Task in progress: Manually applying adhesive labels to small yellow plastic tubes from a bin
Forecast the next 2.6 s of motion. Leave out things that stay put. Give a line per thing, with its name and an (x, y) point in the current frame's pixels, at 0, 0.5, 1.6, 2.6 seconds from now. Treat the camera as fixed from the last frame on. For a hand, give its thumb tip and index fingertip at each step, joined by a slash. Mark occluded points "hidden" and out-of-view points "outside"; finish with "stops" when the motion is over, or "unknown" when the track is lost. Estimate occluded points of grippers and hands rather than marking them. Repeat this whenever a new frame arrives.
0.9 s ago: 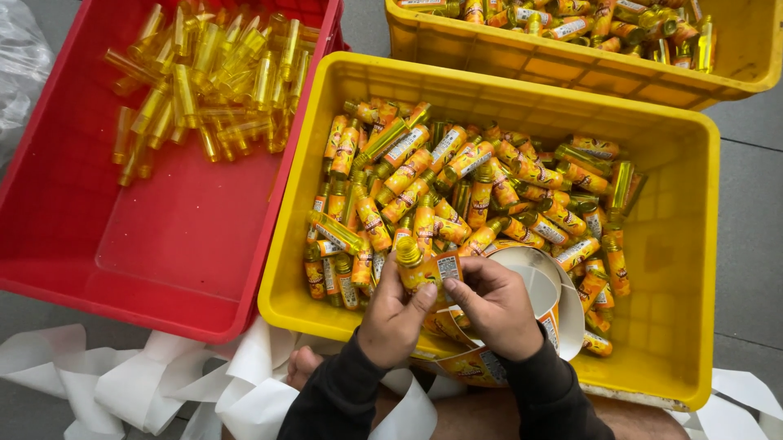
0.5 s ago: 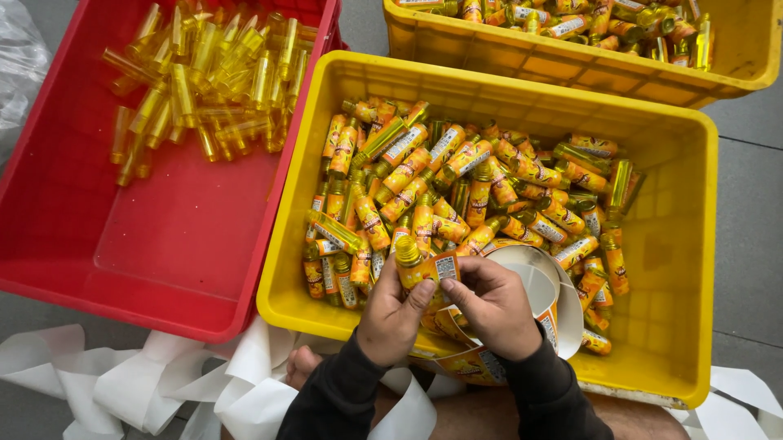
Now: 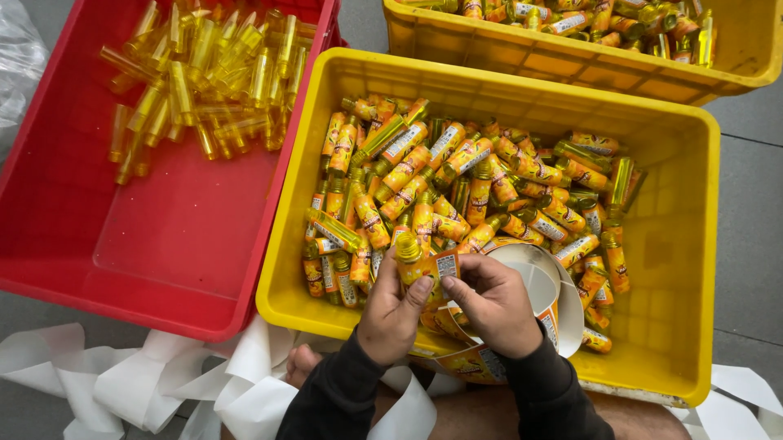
yellow plastic tube with partly attached orange label: (420, 269) (429, 267) (437, 263) (447, 250)
left hand: (426, 285)/(416, 239) (442, 310)/(433, 246) (433, 291)/(429, 251) (410, 271)/(401, 281)
right hand: (448, 286)/(442, 267) (455, 281)/(451, 263) (467, 270)/(463, 255) (474, 258)/(472, 247)

